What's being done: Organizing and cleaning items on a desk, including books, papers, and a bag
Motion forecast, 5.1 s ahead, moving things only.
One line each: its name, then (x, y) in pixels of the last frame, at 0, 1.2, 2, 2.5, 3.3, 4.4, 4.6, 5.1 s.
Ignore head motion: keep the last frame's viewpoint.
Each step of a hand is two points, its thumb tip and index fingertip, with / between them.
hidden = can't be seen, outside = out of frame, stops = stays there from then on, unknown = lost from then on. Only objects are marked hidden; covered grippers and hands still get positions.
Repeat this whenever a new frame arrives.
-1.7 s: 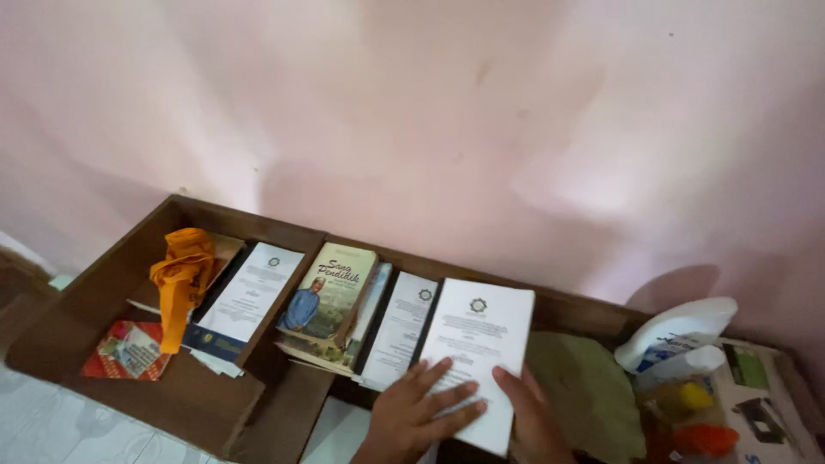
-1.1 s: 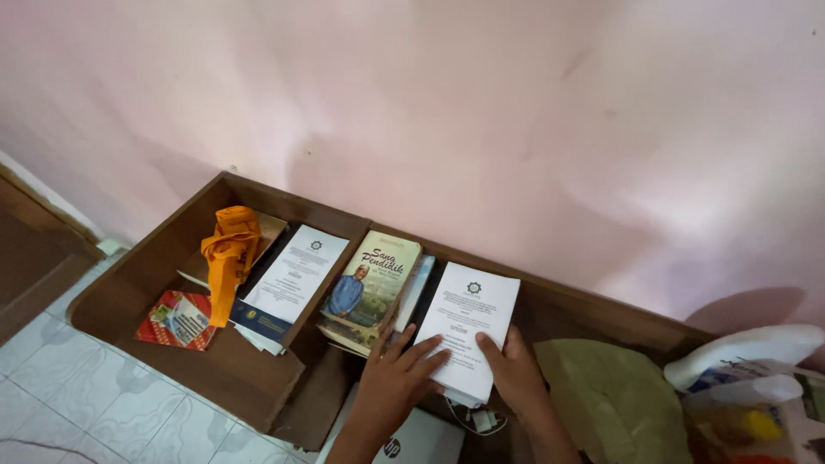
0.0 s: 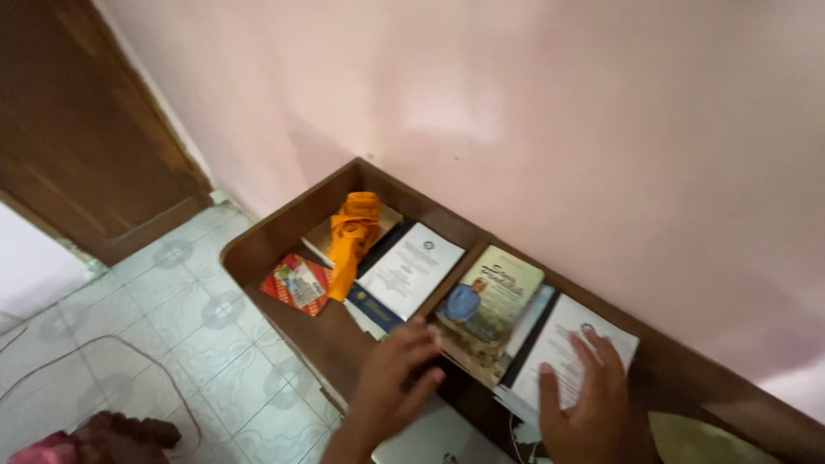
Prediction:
white booklet with black spine: (410, 269) (410, 270) (387, 215) (554, 292) outside (682, 463) stops
olive green cloth: (715, 442) (715, 442) (715, 442) (715, 442) outside outside outside outside
left hand: (439, 371)/(441, 345) (405, 278)/(375, 262) (366, 225)/(347, 216) (514, 295)/(495, 267) outside/(647, 419) (656, 454)/(632, 415) (659, 457)/(629, 409) outside/(645, 409)
right hand: (549, 366)/(574, 337) (393, 323)/(404, 305) (418, 251)/(458, 232) (591, 330)/(597, 300) outside outside outside outside

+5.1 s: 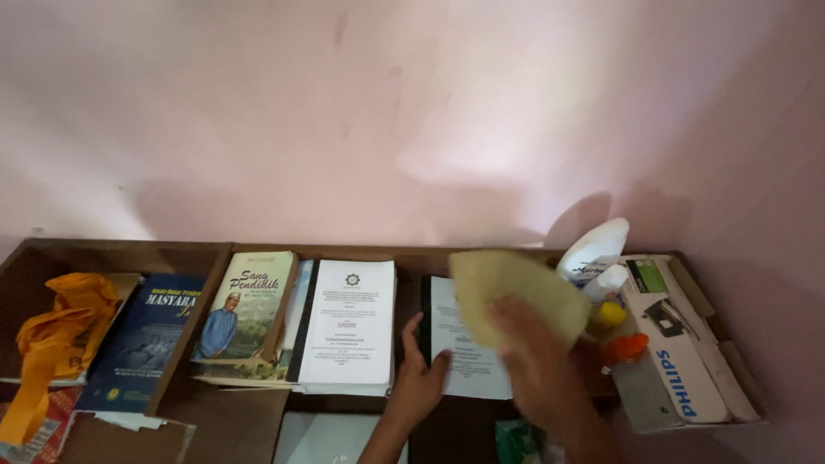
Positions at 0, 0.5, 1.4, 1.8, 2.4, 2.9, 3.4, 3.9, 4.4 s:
white booklet with black spine: (458, 342) (465, 345) (463, 329) (462, 326) (462, 355) (457, 332) (466, 328) (469, 360) (464, 326)
olive green cloth: (516, 299) (483, 329) (489, 351) (458, 351) (457, 318) (498, 352) (472, 365) (460, 324) (488, 373)
left hand: (444, 352)/(420, 316) (430, 336)/(420, 323) (473, 390)/(420, 338) (442, 396)/(411, 363) (452, 403)/(416, 363) (444, 390)/(412, 356) (442, 396)/(415, 359) (444, 400)/(418, 363) (446, 401)/(417, 362)
right hand: (503, 350)/(492, 310) (454, 336)/(465, 301) (465, 363)/(475, 320) (427, 373)/(425, 330) (441, 322)/(442, 287) (465, 367)/(492, 327) (445, 391)/(433, 356) (442, 326)/(439, 292) (455, 384)/(469, 336)

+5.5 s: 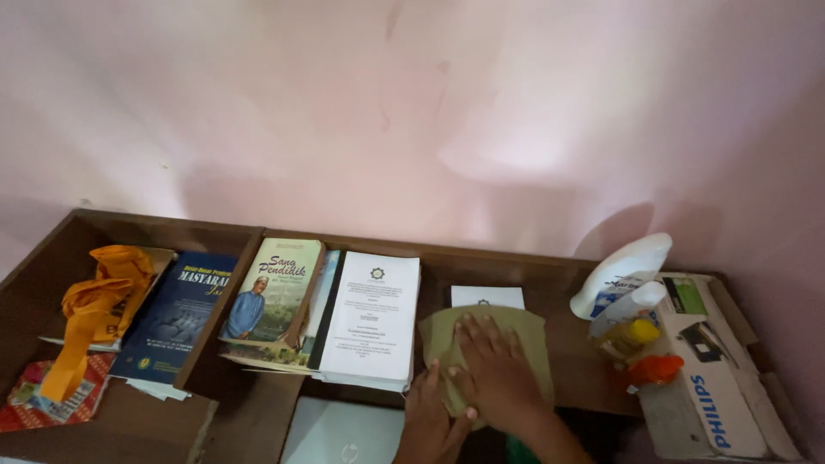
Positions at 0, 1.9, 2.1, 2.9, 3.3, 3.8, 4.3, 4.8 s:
white booklet with black spine: (487, 329) (511, 351) (513, 350) (493, 366) (514, 353) (484, 368) (512, 345) (491, 350)
olive green cloth: (487, 358) (606, 381) (495, 378) (526, 335) (506, 379) (519, 348) (494, 359) (527, 376)
left hand: (473, 409)/(435, 362) (478, 353)/(480, 342) (465, 355)/(478, 351) (446, 353)/(472, 344) (435, 355)/(478, 350) (432, 356)/(470, 347) (431, 355)/(462, 340) (422, 361)/(461, 351)
right hand: (451, 370)/(457, 326) (642, 405)/(627, 389) (514, 386)/(497, 361) (501, 328)/(505, 297) (474, 391)/(469, 350) (489, 348)/(494, 312) (457, 362)/(455, 323) (499, 393)/(506, 349)

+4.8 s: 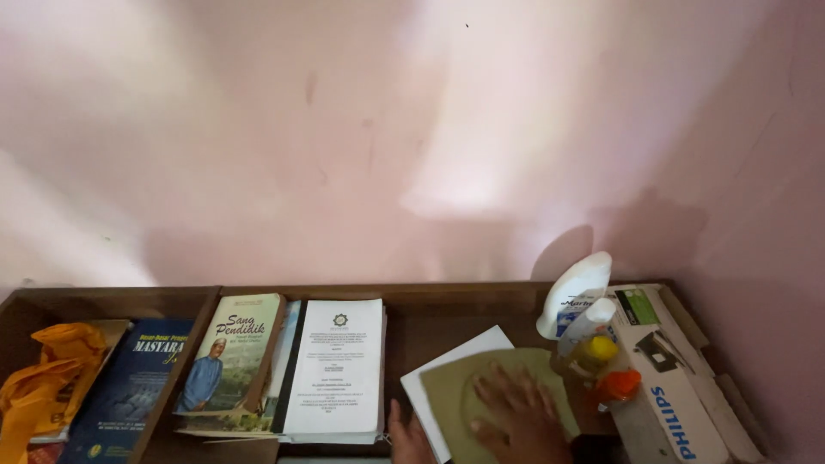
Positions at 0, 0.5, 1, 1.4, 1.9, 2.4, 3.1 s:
white booklet with black spine: (464, 380) (452, 391) (451, 392) (451, 387) (471, 374) (449, 395) (450, 371)
olive green cloth: (499, 403) (499, 370) (502, 367) (509, 392) (449, 400) (491, 365) (499, 382)
left hand: (395, 401)/(436, 385) (434, 404)/(433, 390) (427, 397)/(429, 395) (421, 395)/(435, 389) (378, 405)/(418, 379) (435, 405)/(430, 390) (422, 411)/(425, 383)
right hand: (473, 426)/(476, 378) (472, 366)/(481, 332) (485, 359)/(491, 330) (484, 398)/(501, 364) (411, 421)/(403, 379) (483, 360)/(482, 330) (498, 404)/(531, 366)

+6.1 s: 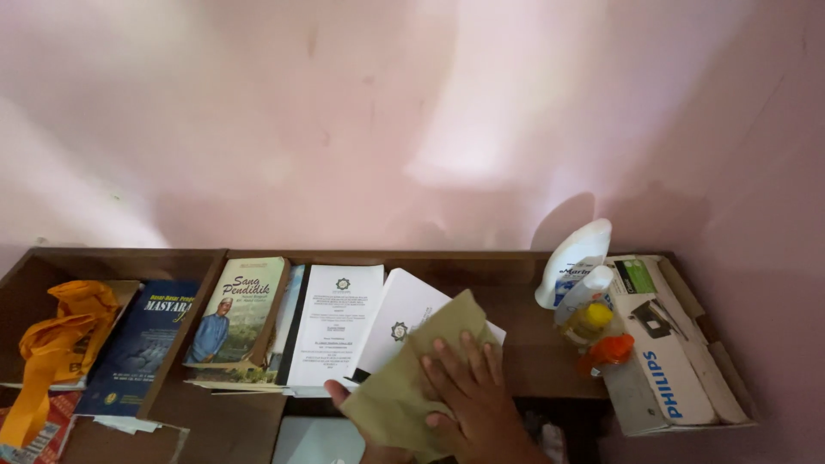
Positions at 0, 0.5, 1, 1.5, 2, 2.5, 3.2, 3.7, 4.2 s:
white booklet with black spine: hidden hidden (416, 351) (417, 389) (400, 395) (367, 363) (343, 343) (337, 327) (335, 326)
olive green cloth: (423, 380) (422, 366) (441, 385) (470, 372) (439, 398) (397, 370) (362, 365) (421, 360) (439, 359)
right hand: (425, 417)/(424, 360) (415, 389)/(425, 328) (431, 418)/(432, 368) (472, 357)/(465, 373) (454, 415)/(447, 382) (420, 364)/(413, 357) (386, 354)/(375, 349) (438, 346)/(433, 344) (468, 337)/(466, 341)

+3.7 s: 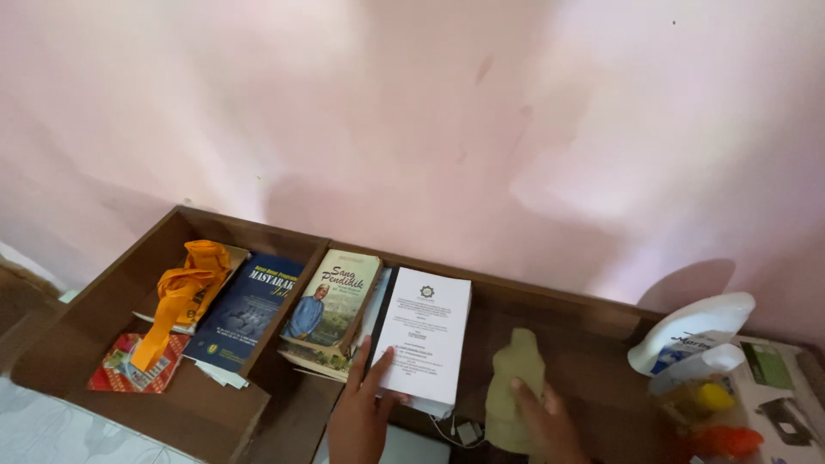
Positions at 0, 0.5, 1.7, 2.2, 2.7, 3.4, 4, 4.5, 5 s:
olive green cloth: (516, 391) (529, 395) (506, 368) (506, 368) (506, 368) (506, 368) (506, 368) (506, 368) (543, 371)
blue Masyarakat Islam book: (245, 312) (245, 312) (245, 312) (245, 312) (250, 310) (177, 298) (182, 291) (365, 328) (441, 357)
left hand: (394, 391)/(391, 347) (385, 388)/(390, 345) (206, 382)/(207, 371) (227, 341)/(215, 323) (241, 335)/(211, 317) (160, 328)/(161, 326) (162, 346)/(148, 339) (328, 385)/(308, 353) (406, 403)/(379, 378)
right hand: (517, 380)/(508, 376) (549, 378)/(541, 381) unknown

